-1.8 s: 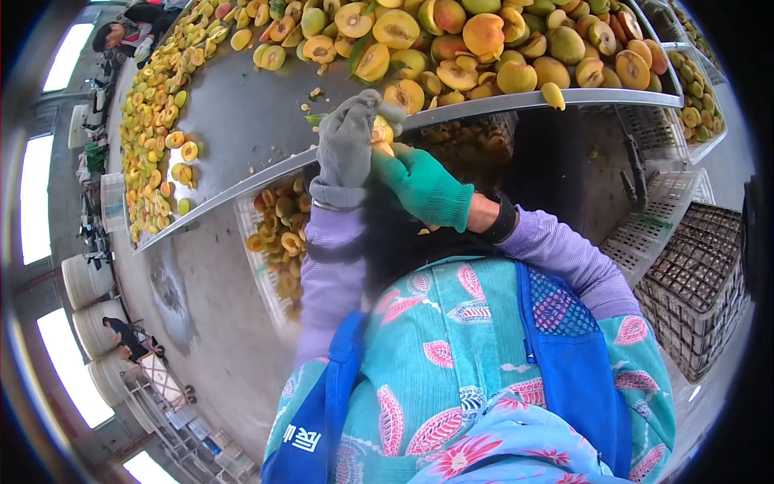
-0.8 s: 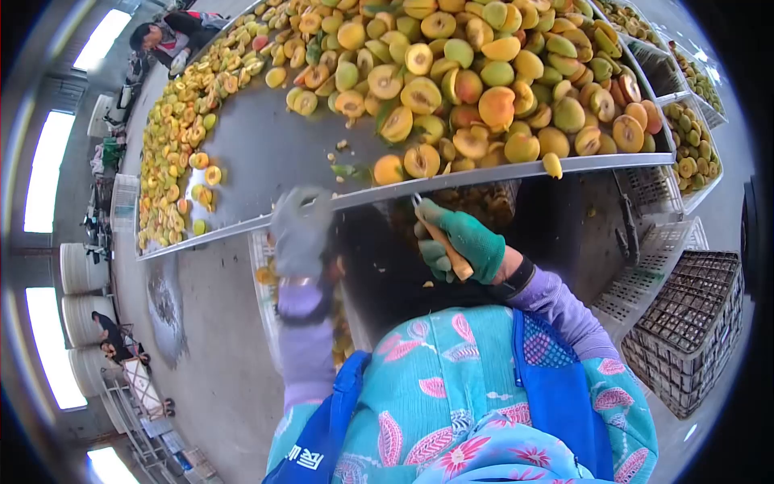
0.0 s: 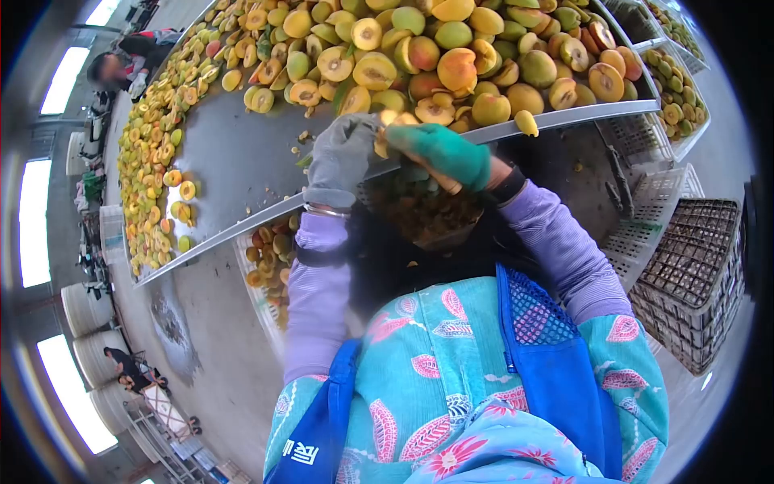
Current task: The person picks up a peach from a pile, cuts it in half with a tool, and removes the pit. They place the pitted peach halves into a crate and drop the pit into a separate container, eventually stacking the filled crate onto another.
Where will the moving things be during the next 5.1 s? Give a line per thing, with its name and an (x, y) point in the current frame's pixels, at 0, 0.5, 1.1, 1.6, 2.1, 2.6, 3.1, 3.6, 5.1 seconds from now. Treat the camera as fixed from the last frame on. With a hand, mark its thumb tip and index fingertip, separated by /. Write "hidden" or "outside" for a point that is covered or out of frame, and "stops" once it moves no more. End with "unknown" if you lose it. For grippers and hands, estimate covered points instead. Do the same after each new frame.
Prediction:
wooden-handled pitting knife: (433, 171) (403, 148) (395, 176) (402, 227) (415, 211) (368, 130) (365, 143) (411, 219) (365, 249)
orange-yellow peach half: (385, 133) (387, 136) (384, 153) (383, 160) hidden hidden hidden hidden hidden
orange-yellow peach half: (356, 102) (356, 102) (356, 102) (356, 102) (356, 102) (343, 123) (351, 137) (377, 135) (343, 157)
left hand: (365, 125)/(372, 120) (371, 136)/(371, 114) (359, 129)/(372, 132) (364, 125)/(392, 138) (318, 148)/(314, 141) (348, 126)/(344, 114) (320, 122)/(336, 109) (363, 123)/(369, 122) (326, 151)/(336, 145)
right hand: (397, 127)/(393, 154) (401, 157)/(415, 162) (378, 174)/(376, 169) (376, 174)/(379, 206) (391, 170)/(393, 199) (365, 139)/(386, 139) (361, 153)/(383, 159) (384, 164)/(366, 178) (323, 191)/(331, 231)

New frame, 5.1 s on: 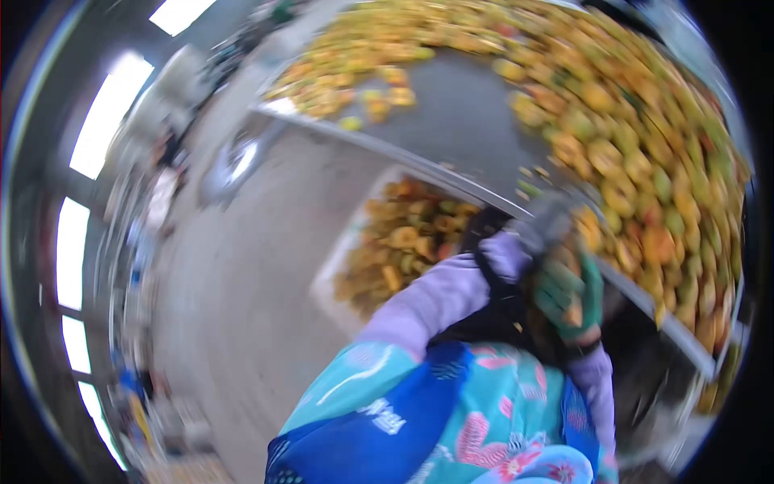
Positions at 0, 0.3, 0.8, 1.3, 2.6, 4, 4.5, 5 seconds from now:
wooden-handled pitting knife: (571, 296) (583, 308) (606, 301) (597, 242) (611, 288) (591, 299) (599, 284) (591, 314)
orange-yellow peach half: (566, 149) (566, 149) (564, 159) (575, 219) (608, 221) (593, 239) (580, 219) (470, 213)
left hand: (582, 213)/(586, 215) (480, 210)/(473, 201) (579, 166)/(574, 154) (589, 198)/(599, 202) (637, 206)/(630, 223) (619, 213)/(615, 240) (598, 195)/(608, 219) (493, 188)/(498, 195)
right hand: (581, 238)/(570, 266) (591, 270)/(575, 290) (618, 265)/(601, 279) (597, 245)/(594, 253) (636, 249)/(607, 253) (604, 250)/(589, 274) (604, 247)/(600, 271) (602, 276)/(587, 294)

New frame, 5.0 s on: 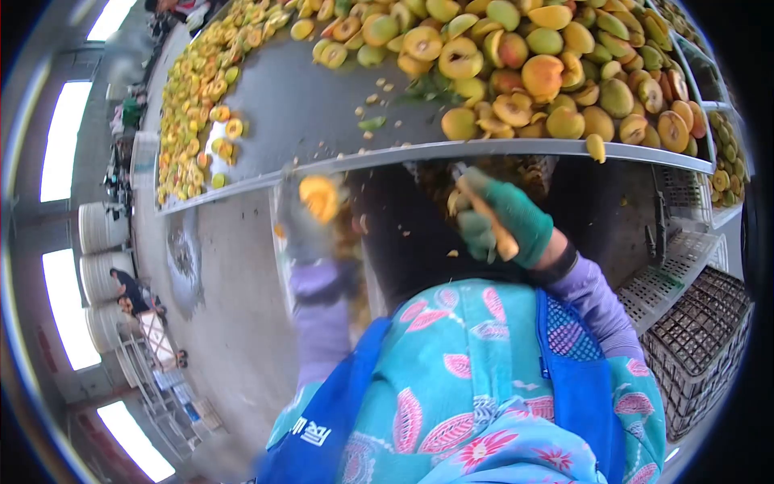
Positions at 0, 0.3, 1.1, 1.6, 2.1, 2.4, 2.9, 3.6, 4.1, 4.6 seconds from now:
wooden-handled pitting knife: (486, 215) (495, 194) (503, 123) (440, 106) (453, 130) (456, 135) (454, 142) (471, 196) (467, 214) (470, 152)
yellow peach half: hidden hidden (437, 80) (414, 108) (433, 127) (437, 136) (447, 130) (442, 126) (471, 144) (401, 121)
left hand: (307, 170)/(324, 166) (421, 83)/(391, 58) (436, 95)/(429, 57) (400, 100)/(421, 73) (408, 123)/(431, 80) (410, 119)/(436, 89) (421, 110)/(439, 92) (424, 102)/(442, 94) (478, 107)/(486, 117) (369, 94)/(404, 93)
right hand: (473, 166)/(465, 198) (491, 143)/(475, 172) (501, 87)/(489, 107) (447, 106)/(445, 109) (451, 147)/(465, 146) (454, 151)/(475, 148) (444, 155)/(466, 155) (448, 137)/(437, 172) (447, 155)/(437, 183) (461, 162)/(452, 177)

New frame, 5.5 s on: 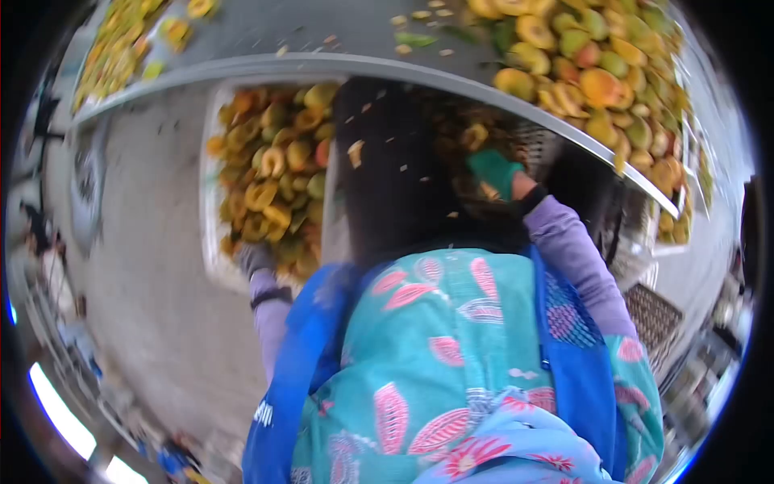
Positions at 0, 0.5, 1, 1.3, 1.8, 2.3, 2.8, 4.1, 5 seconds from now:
wooden-handled pitting knife: (486, 185) (499, 175) (565, 197) (614, 115) (556, 84) (555, 87) (562, 163) (592, 170) (600, 152)
yellow peach half: (511, 130) (505, 165) hidden hidden hidden hidden hidden hidden hidden
yellow peach half: hidden hidden (576, 12) (540, 9) (557, 64) (567, 75) (594, 87) (608, 105) hidden
left hand: (261, 235)/(252, 232) (513, 177)/(515, 153) (564, 34)/(571, 10) (539, 13)/outside (548, 23)/(550, 35) (553, 58)/(558, 58) (600, 59)/(593, 66) (615, 71)/(609, 96) (536, 29)/(521, 3)
right hand: (467, 169)/(469, 165) (487, 203)/(494, 192) (564, 169)/(549, 186) (614, 124)/(598, 121) (559, 95)/(542, 97) (547, 110)/(531, 101) (575, 100)/(549, 108) (601, 113)/(585, 144) (620, 115)/(595, 126)

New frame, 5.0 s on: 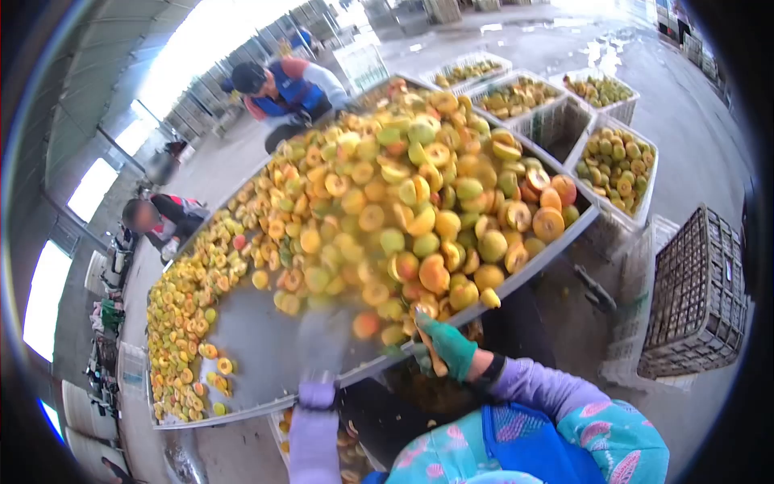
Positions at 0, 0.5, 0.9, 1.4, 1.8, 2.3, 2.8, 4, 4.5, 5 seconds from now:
wooden-handled pitting knife: (431, 345) (428, 363) (384, 356) (378, 361) (404, 396) (414, 382) (397, 338) (406, 397) (423, 384) (386, 323)
red-blushed peach half: (366, 324) (358, 354) (343, 346) (371, 350) (384, 348) (324, 425) hidden hidden hidden hidden
yellow-green peach half: hidden (353, 323) (353, 323) (353, 323) (353, 323) (353, 323) (348, 319) (378, 352) hidden hidden
left hand: (344, 328)/(331, 318) (351, 346)/(343, 338) (327, 345)/(342, 328) (354, 337)/(366, 332) (375, 329)/(386, 331) (305, 397)/(302, 390) (342, 313)/(354, 306) (363, 336)/(379, 340) (309, 386)/(308, 386) (343, 304)/(335, 300)
right hand: (420, 310)/(415, 336) (415, 328)/(412, 354) (379, 360)/(386, 364) (372, 374)/(375, 366) (379, 359)/(379, 381) (390, 360)/(395, 379) (390, 342)/(396, 355) (377, 364)/(378, 382) (403, 365)/(406, 384) (380, 330)/(390, 336)

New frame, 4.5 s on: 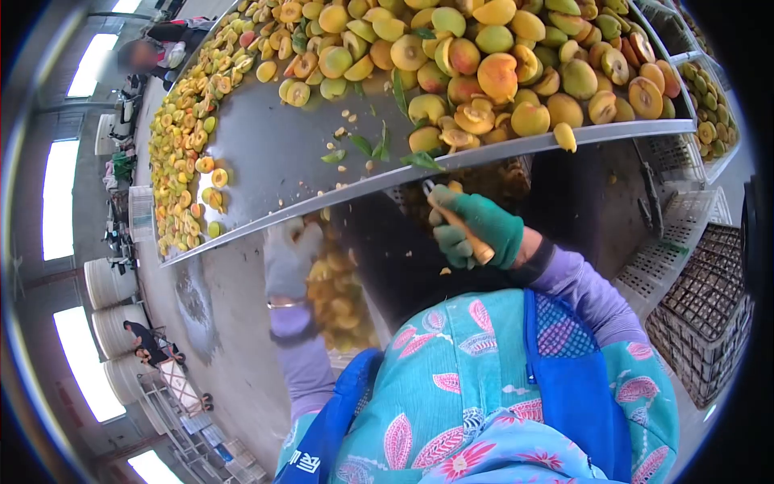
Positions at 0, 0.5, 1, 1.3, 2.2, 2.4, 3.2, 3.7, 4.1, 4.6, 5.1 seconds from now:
wooden-handled pitting knife: (458, 224) (426, 120) (391, 142) (416, 207) (404, 241) (442, 229) (388, 141) (394, 167) (420, 231) (412, 231) (458, 201)
orange-yellow peach half: hidden (347, 80) (371, 131) (386, 135) (372, 179) hidden hidden hidden hidden hidden hidden
yellow-green peach half: hidden hidden hidden hidden hidden hidden (370, 131) (392, 155) (399, 148) (379, 160) hidden
left hand: (303, 200)/(303, 199) (364, 90)/(354, 87) (335, 122)/(359, 103) (355, 129)/(361, 116) (347, 174)/(366, 169) (310, 225)/(306, 219) (344, 121)/(364, 101) (371, 128)/(387, 123) (378, 121)/(395, 120) (348, 142)/(377, 136) (349, 113)/(340, 102)
right hand: (436, 188)/(434, 216) (416, 126)/(427, 140) (385, 157)/(398, 154) (387, 161)/(389, 178) (378, 207)/(388, 240) (408, 192)/(408, 225) (386, 149)/(405, 153) (387, 175)/(387, 190) (396, 164)/(388, 202) (389, 187)/(390, 230) (442, 160)/(436, 192)

